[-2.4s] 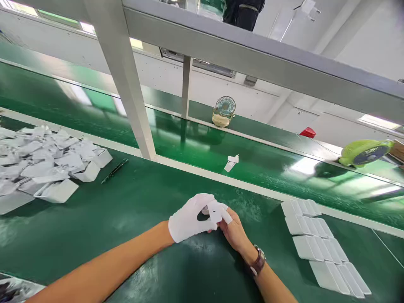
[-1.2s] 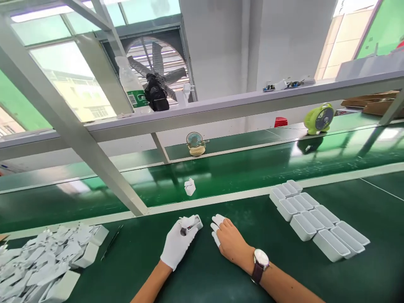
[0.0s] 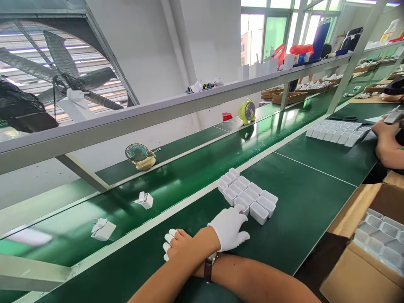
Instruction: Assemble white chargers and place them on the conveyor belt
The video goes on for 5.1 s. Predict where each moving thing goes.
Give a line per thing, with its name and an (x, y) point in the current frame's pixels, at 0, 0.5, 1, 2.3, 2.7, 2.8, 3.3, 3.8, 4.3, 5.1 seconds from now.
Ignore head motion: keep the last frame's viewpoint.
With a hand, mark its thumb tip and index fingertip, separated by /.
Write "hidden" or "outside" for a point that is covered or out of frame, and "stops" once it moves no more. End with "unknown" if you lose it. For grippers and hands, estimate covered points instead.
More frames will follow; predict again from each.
white charger shell: (241, 205) (160, 217) (150, 253) (104, 255) (100, 259) (103, 260) (122, 253) (127, 253) (129, 253) (133, 253)
left hand: (249, 238)/(248, 223) (165, 228)/(166, 226) (141, 263)/(141, 257) (90, 256)/(98, 258) (86, 260)/(93, 265) (89, 258)/(97, 262) (127, 260)/(122, 241) (129, 264)/(128, 239) (130, 265)/(130, 238) (140, 256)/(133, 237)
right hand: (165, 258)/(168, 253) (166, 258)/(168, 252) (168, 257)/(162, 249) outside (148, 232)/(142, 224) (142, 257)/(133, 245) (175, 223)/(168, 217) (181, 225)/(177, 222) (170, 259)/(169, 247) (168, 254)/(161, 243)

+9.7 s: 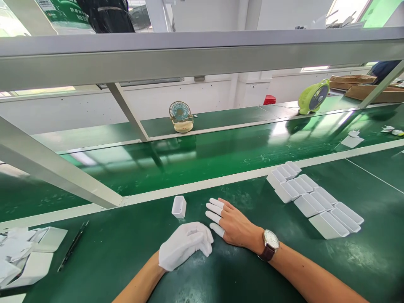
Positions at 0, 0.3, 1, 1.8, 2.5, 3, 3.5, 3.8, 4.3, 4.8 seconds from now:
left hand: (205, 233)/(210, 242) (204, 238)/(214, 231) (203, 226)/(212, 221) (189, 206)/(217, 218) (231, 283)/(232, 251) outside/(226, 229) outside/(205, 212) (174, 284)/(197, 203) (201, 272)/(198, 203) outside/(203, 209)
right hand: (212, 225)/(206, 214) (215, 225)/(205, 215) (214, 224)/(205, 213) (215, 224)/(205, 212) (218, 223)/(206, 213) (221, 223)/(206, 213) (217, 221)/(205, 210) (213, 244)/(196, 247) (207, 251)/(198, 246) (204, 256)/(205, 253)

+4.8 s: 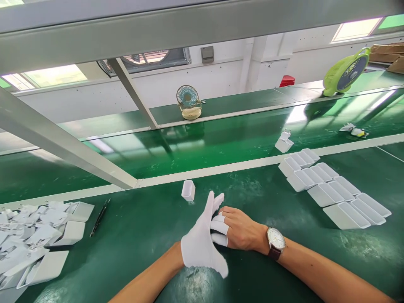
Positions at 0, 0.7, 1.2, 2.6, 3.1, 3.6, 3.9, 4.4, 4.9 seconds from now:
circuit board with white plug cap: (355, 130) (355, 130) (355, 130) (355, 130) (355, 130) (355, 130) (355, 130) (355, 130) (233, 159)
left hand: (227, 283)/(211, 193) (222, 232)/(228, 213) (230, 240)/(237, 222) (192, 193)/(183, 179) (191, 194)/(190, 182) (192, 192)/(189, 182) (192, 190)/(190, 181) (199, 195)/(190, 179) (198, 197)/(190, 179)
right hand: (212, 235)/(213, 232) (227, 193)/(224, 181) (228, 194)/(224, 185) unknown

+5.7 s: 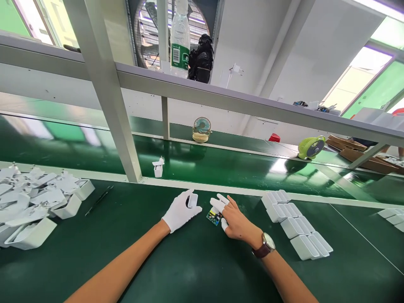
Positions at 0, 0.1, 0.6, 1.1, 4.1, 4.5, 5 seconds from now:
white charger shell: (193, 201) (193, 201) (192, 202) (193, 205) (197, 214) stops
circuit board with white plug cap: (215, 216) (214, 216) (216, 213) (228, 211) (223, 215) (233, 212) (232, 208)
left hand: (199, 207)/(194, 190) (198, 208)/(193, 190) (197, 213)/(192, 191) (195, 215)/(195, 196) (197, 220)/(199, 205) (199, 220)/(201, 204) (200, 221)/(203, 205)
right hand: (228, 222)/(211, 202) (225, 221)/(210, 204) (219, 225)/(215, 211) (221, 221)/(219, 202) (220, 223)/(219, 211) (219, 225)/(217, 212) (219, 227)/(218, 212)

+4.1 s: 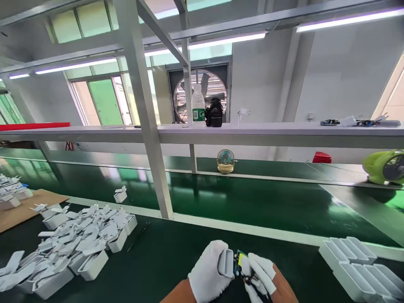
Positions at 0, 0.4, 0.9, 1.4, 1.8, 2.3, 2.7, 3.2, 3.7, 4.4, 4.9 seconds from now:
white charger shell: (226, 263) (227, 263) (228, 265) (229, 267) stops
circuit board with white plug cap: (245, 266) (246, 271) (245, 270) (243, 271) (243, 270) (243, 270) (244, 270) (244, 269) (242, 272) (237, 275) (236, 270)
left hand: (227, 271)/(227, 249) (229, 271)/(229, 248) (231, 274)/(232, 250) (235, 272)/(237, 260) (235, 271)/(238, 261) (235, 273)/(239, 254) (238, 276)/(239, 252) (238, 276)/(237, 252) (238, 274)/(242, 261) (241, 282)/(241, 259) (235, 267)/(238, 269)
right hand: (256, 282)/(250, 261) (254, 284)/(247, 262) (254, 287)/(247, 262) (251, 288)/(244, 261) (251, 287)/(244, 261) (251, 287)/(243, 261) (251, 286)/(245, 258) (252, 286)/(246, 259) (254, 285)/(249, 255) (256, 292)/(238, 272) (252, 289)/(238, 274)

